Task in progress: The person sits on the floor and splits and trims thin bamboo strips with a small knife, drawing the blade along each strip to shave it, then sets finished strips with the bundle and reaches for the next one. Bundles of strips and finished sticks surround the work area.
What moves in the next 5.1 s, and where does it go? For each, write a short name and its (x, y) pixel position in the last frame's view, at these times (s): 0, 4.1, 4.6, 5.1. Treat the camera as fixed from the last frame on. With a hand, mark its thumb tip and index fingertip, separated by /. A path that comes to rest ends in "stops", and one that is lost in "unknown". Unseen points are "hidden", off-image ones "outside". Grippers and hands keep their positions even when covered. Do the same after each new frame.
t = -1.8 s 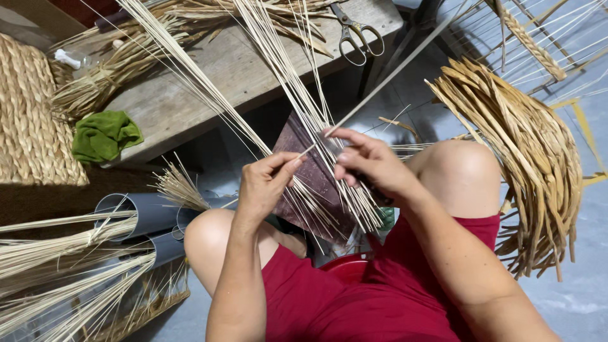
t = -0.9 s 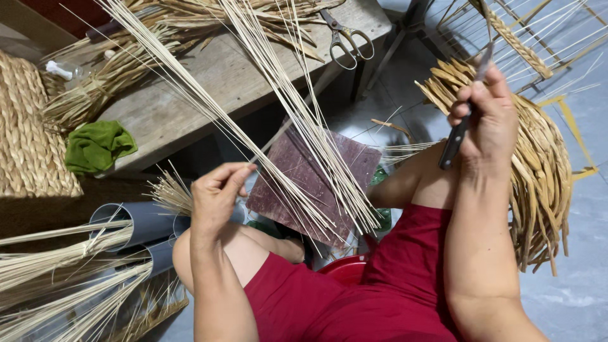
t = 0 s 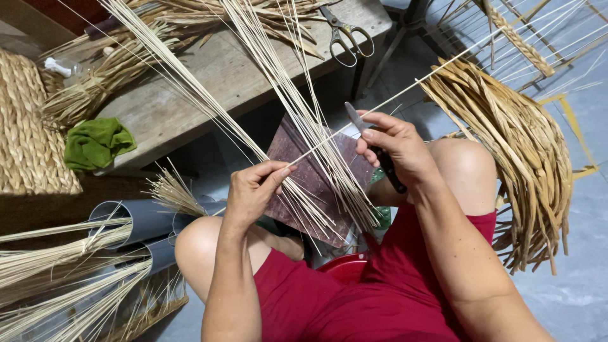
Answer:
thin bamboo strip: (418, 83) outside hidden hidden
left hand: (288, 170)/(292, 165) outside outside outside

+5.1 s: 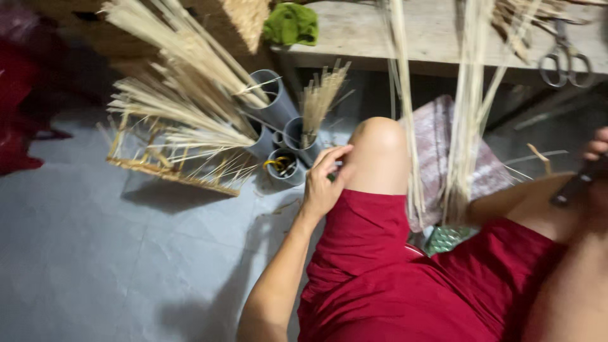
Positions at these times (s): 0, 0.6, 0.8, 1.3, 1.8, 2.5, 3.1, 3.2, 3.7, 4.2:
small black-handled knife: hidden outside outside (519, 81) (536, 59) (597, 59) (584, 148) (590, 168) (542, 267) (558, 272)
thin bamboo strip: hidden hidden hidden hidden hidden (584, 49) (517, 111) (518, 116) outside outside
left hand: (342, 166)/(340, 143) (386, 179)/(378, 181) (404, 129)/(397, 128) (450, 64)/(450, 64) (462, 63)/(461, 63) (490, 93)/(490, 91) (499, 140)/(508, 137) (493, 157)/(502, 154) (448, 262)/(453, 258) (449, 260)/(456, 260)

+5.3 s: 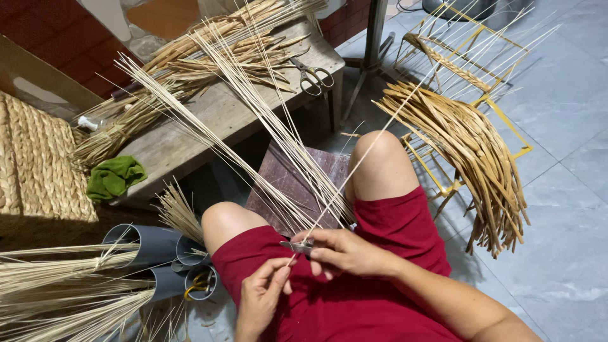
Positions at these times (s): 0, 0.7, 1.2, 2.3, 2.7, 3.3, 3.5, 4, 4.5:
small black-handled knife: (317, 253) (431, 168) (336, 246) (328, 250) (383, 194) (337, 238) (331, 237) (404, 197) (314, 296)
thin bamboo strip: (382, 133) (407, 151) (340, 198) (333, 215) (322, 218) (321, 216) (310, 233) (365, 192) (363, 190)
left hand: (284, 270)/(291, 263) (250, 292)/(258, 286) (301, 258)/(305, 252) (293, 271)/(300, 267) (255, 288)/(264, 287) (282, 267)/(290, 264) (283, 270)/(292, 267) (271, 275)/(278, 273) (292, 284)/(300, 281)
right hand: (316, 251)/(297, 236) (431, 149)/(424, 136) (336, 243)/(317, 229) (326, 246)/(309, 233) (377, 181)/(369, 173) (340, 234)/(325, 221) (324, 233)/(312, 228) (398, 184)/(391, 169) (316, 294)/(300, 286)

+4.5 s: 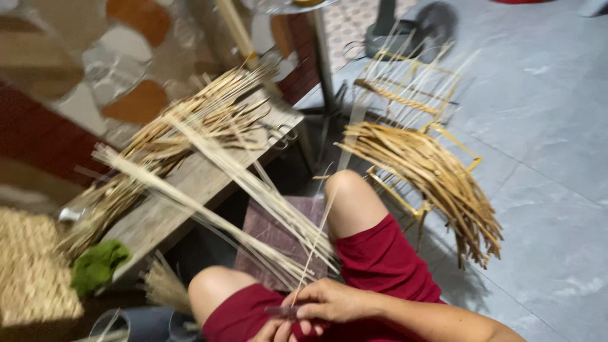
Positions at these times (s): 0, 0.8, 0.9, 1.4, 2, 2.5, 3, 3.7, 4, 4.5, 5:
small black-handled knife: (298, 313) (307, 284) (302, 288) (340, 221) (335, 226) (308, 278) (342, 226) (302, 280) (343, 219) (325, 256) (332, 259)
thin bamboo strip: (331, 199) (317, 188) (337, 192) (309, 188) (326, 183) (313, 189) (311, 183) (323, 157) (334, 176) (335, 174) (342, 176)
left hand: (282, 314)/(290, 309) (286, 300)/(294, 300) (287, 297)/(295, 298) (265, 314)/(274, 311) (268, 317)/(276, 313) (280, 301)/(288, 299) (275, 302)/(283, 300) (279, 295)/(287, 290) (274, 311)/(281, 305) (280, 313)/(286, 304) (282, 331)/(289, 324)
right hand: (299, 309)/(283, 306) (307, 281)/(290, 274) (301, 284)/(287, 282) (331, 215)/(318, 207) (324, 219)/(313, 210) (301, 277)/(288, 273) (331, 219)/(319, 205) (304, 272)/(290, 267) (332, 214)/(320, 206) (317, 254)/(303, 246) (328, 253)/(313, 244)

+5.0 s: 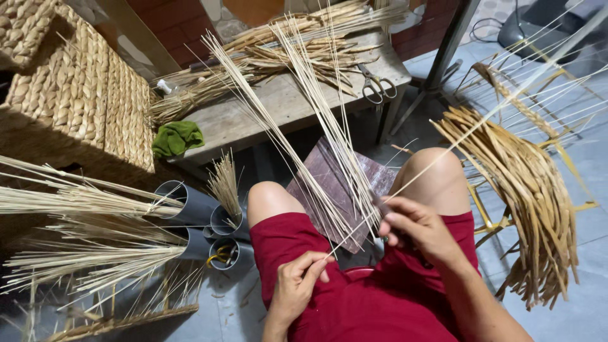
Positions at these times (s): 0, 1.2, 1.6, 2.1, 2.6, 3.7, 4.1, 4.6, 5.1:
small black-handled knife: (395, 223) (410, 223) (367, 249) (404, 216) (362, 249) (383, 234) (351, 257) (379, 236) (395, 223)
thin bamboo strip: (451, 147) (398, 188) (391, 186) (392, 191) (391, 185) (419, 172) (417, 156) (426, 161) (425, 167)
left hand: (323, 261)/(330, 258) (314, 265)/(321, 264) (316, 260)/(321, 259) (303, 270)/(310, 269) (311, 268)/(318, 263) (294, 274)/(303, 267) (303, 266)/(312, 261) (307, 266)/(315, 261) (302, 262)/(310, 258)
right hand: (394, 216)/(381, 201) (402, 206)/(392, 191) (363, 243)/(350, 226) (398, 205)/(388, 190) (360, 243)/(348, 230) (376, 227)/(364, 213) (351, 252)/(337, 241) (378, 233)/(365, 218) (388, 216)/(377, 206)

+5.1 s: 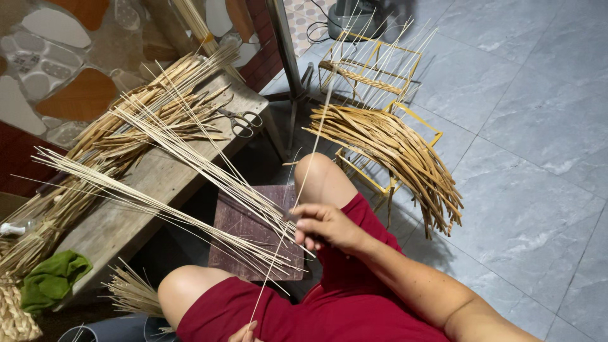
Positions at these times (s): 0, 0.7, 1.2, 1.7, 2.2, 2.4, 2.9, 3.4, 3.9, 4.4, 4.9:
small black-handled knife: (309, 228) (299, 248) (285, 276) (296, 259) (306, 223) (299, 247) (296, 246) (293, 249) (326, 200) (318, 220) (365, 168)
thin bamboo strip: (311, 161) (294, 158) (279, 162) (302, 169) (309, 167) (295, 181) (298, 178) (302, 157) (328, 155) (319, 159) (216, 226)
left hand: (256, 315)/(262, 306) (262, 318)/(272, 318) (262, 318)/(272, 312) (262, 320)/(270, 312) (248, 327)/(252, 318) (251, 327)/(245, 311) (256, 317)/(260, 307) (264, 298)/(266, 287) (237, 334)/(241, 324) (249, 327)/(253, 318) outside/(211, 339)
right hand: (299, 225)/(286, 221) (288, 248)/(274, 243) (283, 273)/(267, 271) (294, 257)/(277, 251) (301, 222)/(288, 216) (291, 244)/(277, 238) (289, 244)/(275, 239) (291, 246)/(278, 242) (320, 193)/(310, 186) (313, 210)/(301, 204) (359, 153)/(352, 145)

